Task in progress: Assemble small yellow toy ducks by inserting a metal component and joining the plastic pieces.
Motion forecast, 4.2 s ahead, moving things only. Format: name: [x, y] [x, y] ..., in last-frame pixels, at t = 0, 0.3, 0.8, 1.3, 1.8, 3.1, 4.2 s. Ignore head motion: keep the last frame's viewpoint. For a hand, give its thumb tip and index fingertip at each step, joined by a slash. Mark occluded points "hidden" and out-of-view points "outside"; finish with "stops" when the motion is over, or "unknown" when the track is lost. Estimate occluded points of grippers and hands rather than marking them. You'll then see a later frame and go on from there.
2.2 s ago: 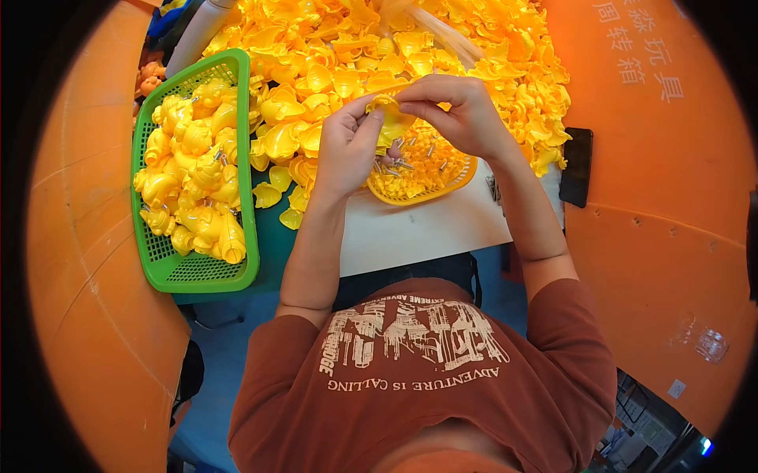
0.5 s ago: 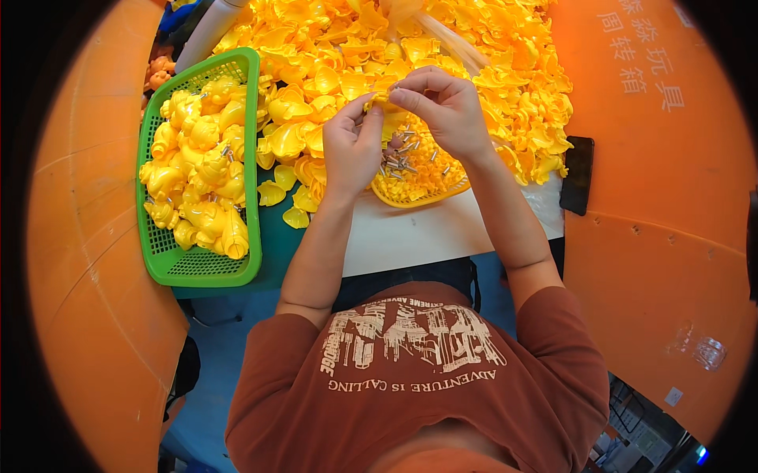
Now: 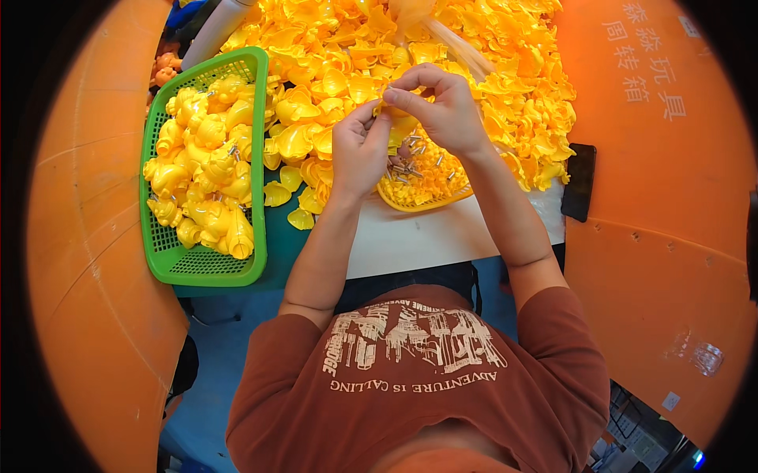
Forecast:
yellow duck body half: [397, 122] [355, 104] [337, 102] [364, 108] [375, 106] [357, 105] [396, 122]
small metal pin: [357, 87] [333, 84] [317, 92] [344, 98] [354, 93] [328, 101] [371, 104]
small yellow duck chest piece: hidden hidden [372, 77] [407, 116] [370, 112] [347, 116] [386, 128]
left hand: [387, 108]/[399, 103] [341, 99]/[350, 92] [340, 95]/[336, 83] [387, 107]/[367, 90] [333, 102]/[373, 83] [318, 104]/[348, 87] [354, 110]/[386, 91]
right hand: [390, 94]/[390, 89] [363, 66]/[369, 53] [380, 83]/[381, 71] [412, 122]/[415, 107] [385, 118]/[387, 113] [296, 65]/[300, 39] [421, 139]/[434, 102]

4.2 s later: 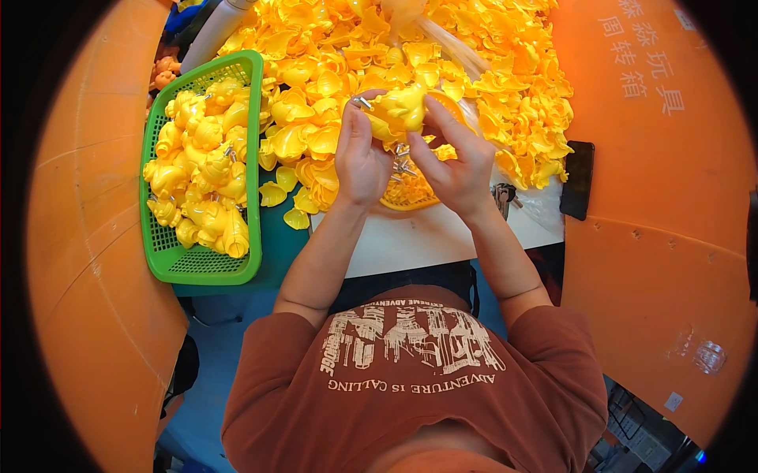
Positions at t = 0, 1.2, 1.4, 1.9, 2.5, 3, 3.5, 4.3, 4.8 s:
yellow duck body half: [388, 121] [407, 132] [405, 135] [402, 123] [387, 102] hidden hidden hidden hidden
small metal pin: [364, 103] [383, 121] [379, 117] [390, 99] [361, 90] hidden hidden hidden hidden
yellow duck body half: [403, 108] [411, 129] [409, 132] [404, 119] [389, 99] hidden hidden hidden hidden
yellow duck body half: hidden hidden hidden hidden hidden hidden [369, 100] [378, 114] [383, 120]
left hand: [346, 109]/[379, 90] [382, 139]/[402, 107] [386, 134]/[405, 109] [390, 123]/[388, 91] [365, 103]/[376, 85] [191, 143]/[220, 92] [380, 102]/[377, 88] [390, 111]/[383, 97] [395, 118]/[392, 104]
right hand: [413, 137]/[425, 100] [429, 99]/[408, 93] [430, 100]/[412, 99] [428, 113]/[414, 91] [392, 132]/[386, 111] [496, 89]/[495, 82] [430, 122]/[429, 112] [405, 109]/[397, 96] [396, 107]/[391, 103]

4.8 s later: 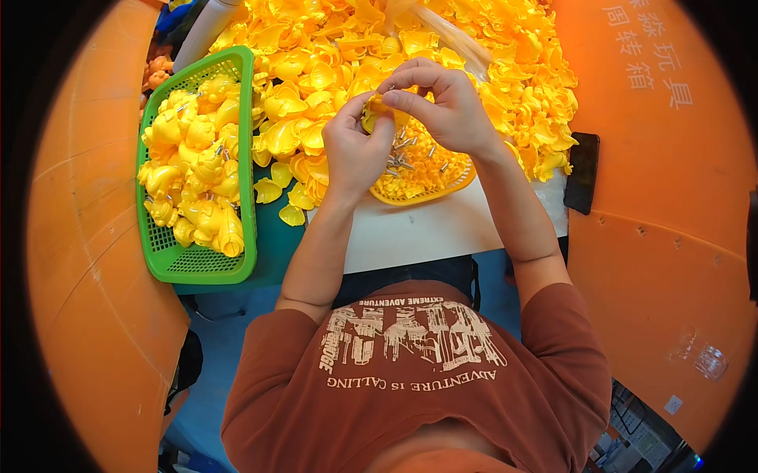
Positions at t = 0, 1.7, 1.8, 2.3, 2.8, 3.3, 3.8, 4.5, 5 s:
small metal pin: hidden [363, 87] [363, 87] [353, 85] [358, 86] [365, 88] [378, 91] [382, 92] [361, 87]
left hand: [390, 111]/[386, 96] [385, 106]/[379, 94] [383, 105]/[377, 94] [376, 102]/[366, 89] [384, 104]/[373, 92] [393, 107]/[379, 95] [405, 115]/[399, 102] [404, 116]/[399, 99] [384, 106]/[376, 95]
right hand: [390, 100]/[384, 95] [420, 102]/[424, 97] [418, 109]/[423, 106] [418, 124]/[413, 114] [423, 105]/[425, 102] [419, 97]/[417, 92] [398, 99]/[400, 94] [403, 109]/[402, 100] [388, 83]/[378, 72]

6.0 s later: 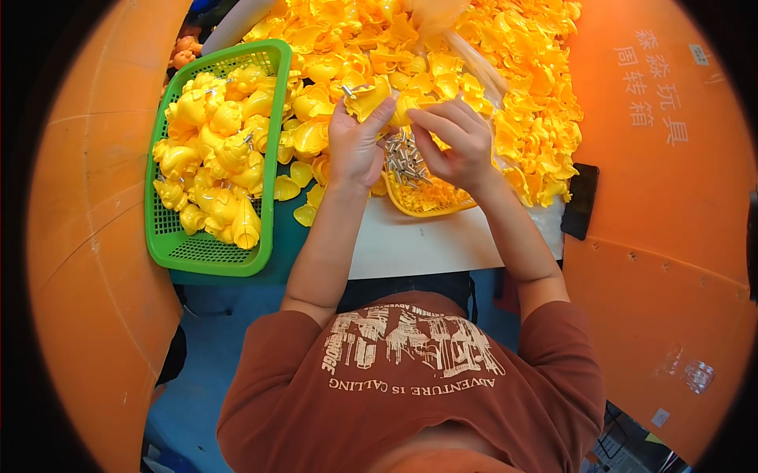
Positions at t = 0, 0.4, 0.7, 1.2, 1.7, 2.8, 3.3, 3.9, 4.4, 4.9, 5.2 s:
yellow duck body half: [370, 101] [393, 110] [394, 109] [399, 107] [403, 108] [386, 98] [414, 119] [425, 128] [434, 133] [429, 123] [428, 125]
small metal pin: [348, 92] [376, 94] [375, 91] [382, 93] [386, 95] [361, 84] [399, 89] [411, 98] [419, 109] [415, 104] [412, 108]
small yellow duck chest piece: [405, 110] [425, 128] [410, 115] [393, 116] [396, 117] [373, 107] hidden hidden hidden hidden hidden
yellow duck body half: hidden hidden hidden hidden hidden hidden [422, 113] [429, 124] [438, 130] [433, 119] [431, 120]
left hand: [388, 97]/[371, 87] [396, 101]/[393, 91] [354, 96]/[392, 86] [361, 99]/[399, 85] [364, 100]/[402, 87] [353, 91]/[382, 78] [385, 100]/[405, 86] [401, 119]/[417, 95] [411, 133]/[427, 107] [433, 132]/[427, 100] [433, 134]/[425, 100]
right hand: [421, 119]/[419, 107] [436, 129]/[429, 120] [429, 125]/[429, 119] [408, 124]/[411, 122] [410, 128]/[415, 125] [384, 59]/[387, 50] [448, 100]/[439, 91] [451, 120]/[458, 99] [462, 122]/[452, 107] [453, 115]/[437, 100] [447, 120]/[434, 91]

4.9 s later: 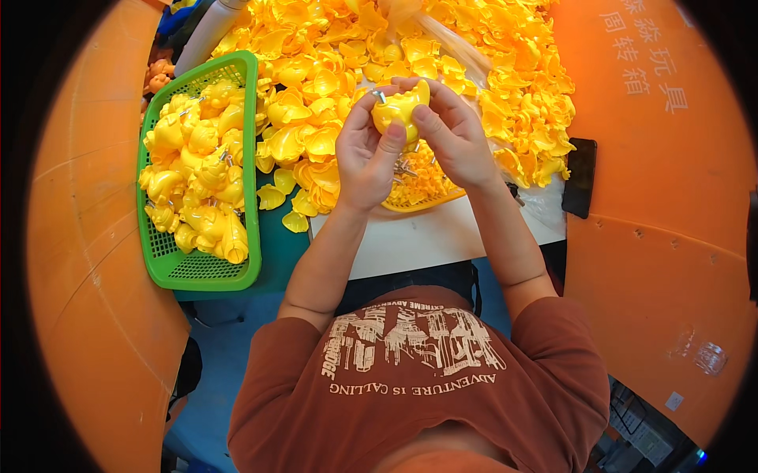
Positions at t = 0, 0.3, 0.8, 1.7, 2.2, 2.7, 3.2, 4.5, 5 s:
yellow duck body half: [399, 114] [398, 116] [380, 106] [394, 103] [386, 106] [380, 107] [345, 82] hidden hidden
small metal pin: [380, 97] [377, 102] [348, 93] [370, 92] [359, 94] [352, 98] [311, 88] hidden hidden
yellow duck body half: [403, 109] [400, 111] [383, 99] [397, 100] [388, 104] [382, 103] [348, 77] hidden hidden
left hand: [402, 124]/[394, 89] [403, 126]/[392, 90] [357, 102]/[366, 89] [402, 117]/[381, 85] [398, 116]/[377, 88] [375, 110]/[364, 90] [323, 90]/[325, 75] unknown
right hand: [423, 102]/[406, 89] [417, 109]/[401, 79] [389, 135]/[385, 100] [417, 120]/[410, 92] [411, 121]/[405, 93] [398, 128]/[393, 97] [407, 95]/[409, 68] [485, 109]/[488, 89] [509, 2]/[529, 0]

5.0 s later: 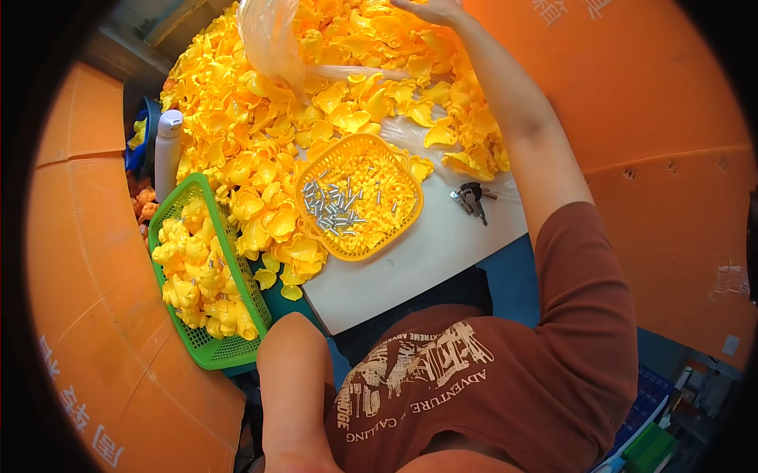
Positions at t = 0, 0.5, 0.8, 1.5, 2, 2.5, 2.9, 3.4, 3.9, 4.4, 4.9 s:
yellow duck body half: hidden hidden hidden hidden [376, 29] [331, 157] [286, 188] [302, 188] [321, 200] [323, 202] [286, 191]
right hand: [389, 3]/outside [379, 77]/[370, 45] outside outside [375, 37]/[378, 32] [328, 170]/[321, 154] [356, 148]/[358, 134] [349, 162]/[356, 155] [334, 182]/[326, 178] [337, 187]/[333, 182] [353, 176]/[341, 174]

